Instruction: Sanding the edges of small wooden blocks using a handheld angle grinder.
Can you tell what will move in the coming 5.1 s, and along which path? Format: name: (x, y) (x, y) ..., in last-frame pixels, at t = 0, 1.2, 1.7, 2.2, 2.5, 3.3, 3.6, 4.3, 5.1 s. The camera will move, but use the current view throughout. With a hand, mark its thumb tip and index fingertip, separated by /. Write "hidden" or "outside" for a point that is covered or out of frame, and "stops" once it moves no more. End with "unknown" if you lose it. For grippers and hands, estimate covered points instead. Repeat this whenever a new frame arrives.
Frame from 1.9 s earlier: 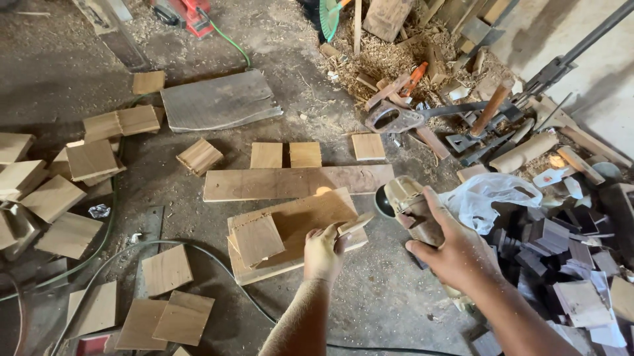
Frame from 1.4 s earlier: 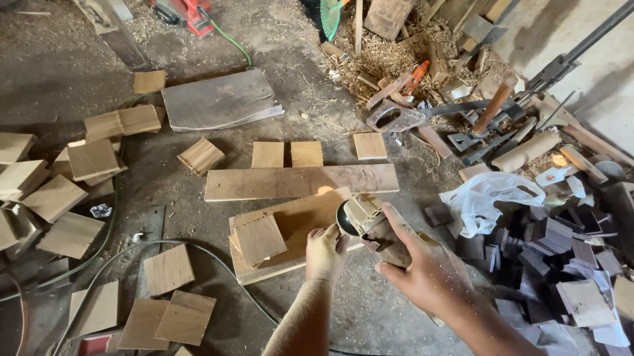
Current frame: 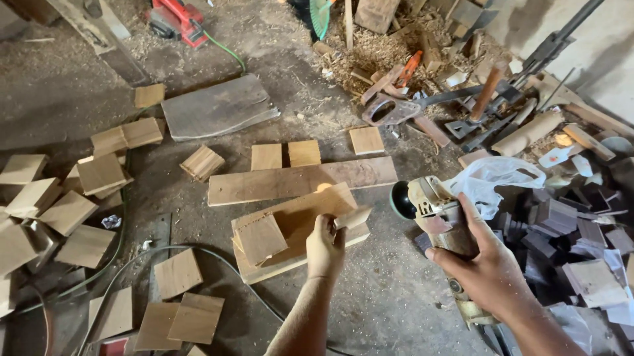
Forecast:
angle grinder: (446, 237) (453, 250) (445, 256) (440, 258) (437, 257) (372, 230) (361, 233) (375, 227) (367, 229)
small square wooden block: (350, 220) (271, 216) outside stops
small square wooden block: (263, 238) (263, 238) (263, 238) (273, 218) (311, 207) (335, 226) (332, 227) (343, 225) (338, 227)
left hand: (343, 231)/(335, 220) (255, 214)/(259, 208) (259, 247)/(221, 226) (276, 227)/(259, 212) (316, 209)/(313, 210) (340, 232)/(340, 224) stops
right hand: (433, 257)/(463, 198) (438, 260)/(466, 204) (430, 269)/(448, 213) (431, 273)/(447, 225) (424, 269)/(442, 214) (369, 253)/(373, 193) (364, 258)/(358, 193) (370, 250)/(370, 183) (365, 256)/(362, 190)

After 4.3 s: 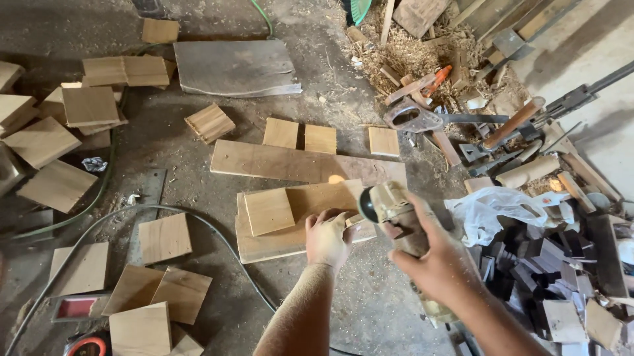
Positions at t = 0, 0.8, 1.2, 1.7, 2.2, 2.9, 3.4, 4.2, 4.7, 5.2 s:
angle grinder: (404, 232) (397, 233) (392, 233) (417, 230) (391, 236) (406, 230) (411, 230) (402, 234) (441, 226) (438, 236)
small square wooden block: (354, 221) (349, 221) (347, 221) (356, 217) (345, 225) (352, 216) (354, 217) (348, 220) (362, 214) (368, 207)
left hand: (350, 231)/(351, 217) (350, 229)/(351, 217) (347, 231)/(351, 219) (351, 229)/(351, 216) (350, 225)/(348, 219) (354, 227)/(350, 215) (349, 229)/(354, 216) (345, 229)/(348, 216) (353, 227)/(349, 214) (367, 215)/(364, 200)
right hand: (394, 254)/(409, 186) (388, 259)/(399, 192) (387, 261)/(395, 194) (404, 248)/(420, 186) (378, 260)/(389, 192) (395, 247)/(407, 183) (404, 256)/(415, 188) (392, 258)/(405, 190) (422, 245)/(446, 185) (423, 262)/(454, 199)

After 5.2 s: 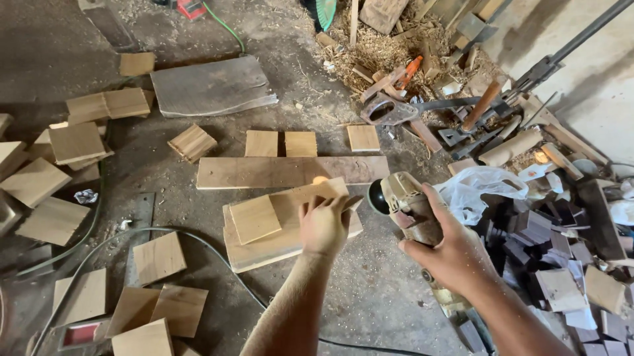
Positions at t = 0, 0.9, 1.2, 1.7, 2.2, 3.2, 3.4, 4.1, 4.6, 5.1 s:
angle grinder: (416, 222) (377, 227) (377, 225) (379, 225) (403, 218) (432, 225) (436, 232) (408, 224) (394, 221) (379, 225)
small square wooden block: (350, 204) (333, 221) (333, 221) (334, 219) (346, 215) (349, 214) (351, 212) (340, 213) (344, 219) (339, 221)
left hand: (353, 212)/(348, 198) (338, 226)/(336, 214) (336, 227)/(336, 215) (339, 225)/(336, 216) (339, 224)/(338, 214) (338, 227)/(337, 216) (347, 226)/(341, 194) (337, 223)/(333, 208) (342, 227)/(341, 216) (340, 228)/(341, 218)
right hand: (404, 249)/(427, 186) (373, 253)/(379, 191) (374, 251)/(379, 185) (367, 246)/(374, 181) (388, 238)/(398, 177) (415, 243)/(434, 181) (421, 254)/(443, 190) (396, 248)/(420, 186) (382, 243)/(396, 186) (372, 249)/(380, 186)

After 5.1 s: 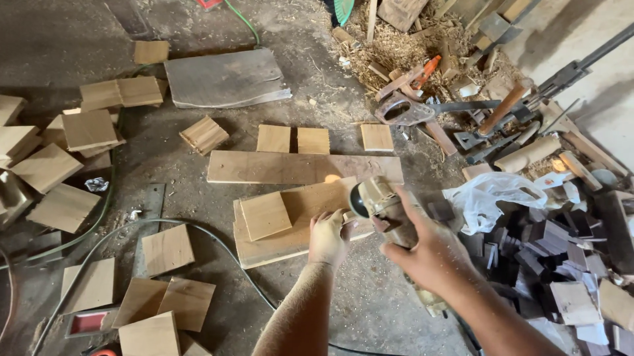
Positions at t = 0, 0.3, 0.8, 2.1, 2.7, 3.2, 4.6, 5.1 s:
angle grinder: (394, 225) (393, 226) (388, 229) (397, 225) (427, 220) (389, 232) (430, 214) (442, 220)
small square wooden block: (351, 219) (350, 219) (348, 223) (351, 218) (363, 214) (345, 222) (360, 213) (370, 207)
left hand: (351, 226)/(352, 215) (350, 225)/(351, 215) (351, 226)/(352, 218) (352, 225)/(350, 216) (355, 225)/(352, 213) (353, 227)/(351, 216) (353, 224)/(349, 214) (373, 213)/(364, 181)
right hand: (386, 250)/(398, 185) (389, 255)/(397, 186) (383, 257)/(390, 189) (390, 250)/(402, 181) (413, 242)/(429, 179) (382, 254)/(389, 189) (415, 235)/(436, 169) (427, 245)/(459, 187)

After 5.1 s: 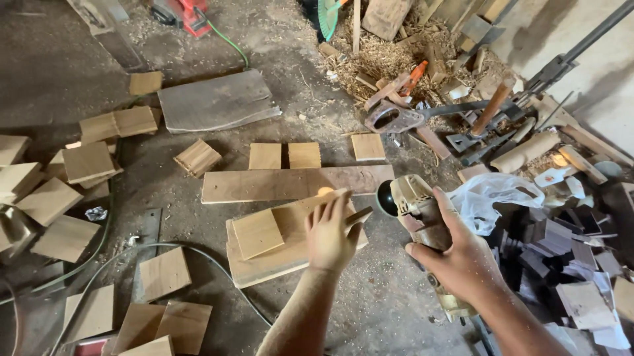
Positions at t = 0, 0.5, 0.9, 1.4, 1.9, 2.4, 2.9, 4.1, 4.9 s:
angle grinder: (424, 225) (407, 226) (396, 225) (373, 234) (390, 225) (370, 237) (422, 221) (402, 227) (368, 241)
small square wooden block: (358, 217) (348, 221) (346, 221) (333, 227) (341, 222) (332, 229) (350, 221) (349, 224) (335, 233)
left hand: (361, 222)/(348, 192) (342, 230)/(338, 219) (340, 234)/(337, 220) (337, 234)/(338, 221) (338, 232)/(337, 222) (338, 232)/(339, 220) (342, 236)/(342, 222) stops
right hand: (411, 253)/(439, 191) (395, 253)/(420, 186) (389, 251)/(403, 189) (365, 257)/(378, 190) (381, 248)/(394, 183) (366, 263)/(370, 194) (402, 238)/(419, 178) (393, 254)/(411, 192) (367, 266)/(372, 199)

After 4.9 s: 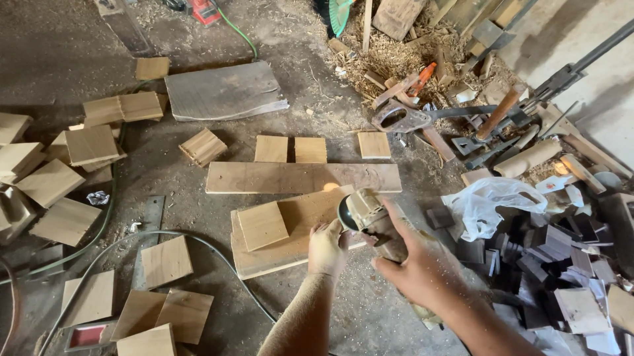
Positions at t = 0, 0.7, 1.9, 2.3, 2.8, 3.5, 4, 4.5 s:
angle grinder: (382, 239) (445, 241) (439, 250) (432, 242) (403, 224) (382, 235) (396, 231) (392, 231)
small square wooden block: (344, 230) (315, 203) (184, 273) stops
small square wooden block: (263, 225) (263, 225) (303, 197) (349, 217) (350, 220) (342, 225) (349, 223) (348, 221)
left hand: (347, 234)/(351, 223) (307, 220)/(302, 203) (313, 199)/(307, 193) (347, 228)/(345, 217) (349, 229)/(344, 222) (347, 232)/(346, 221) stops
right hand: (380, 264)/(388, 197) (430, 261)/(458, 205) (423, 273)/(452, 213) (409, 262)/(442, 197) (392, 249)/(410, 188) (376, 260)/(384, 195) (384, 253)/(399, 186) (384, 259)/(393, 191)

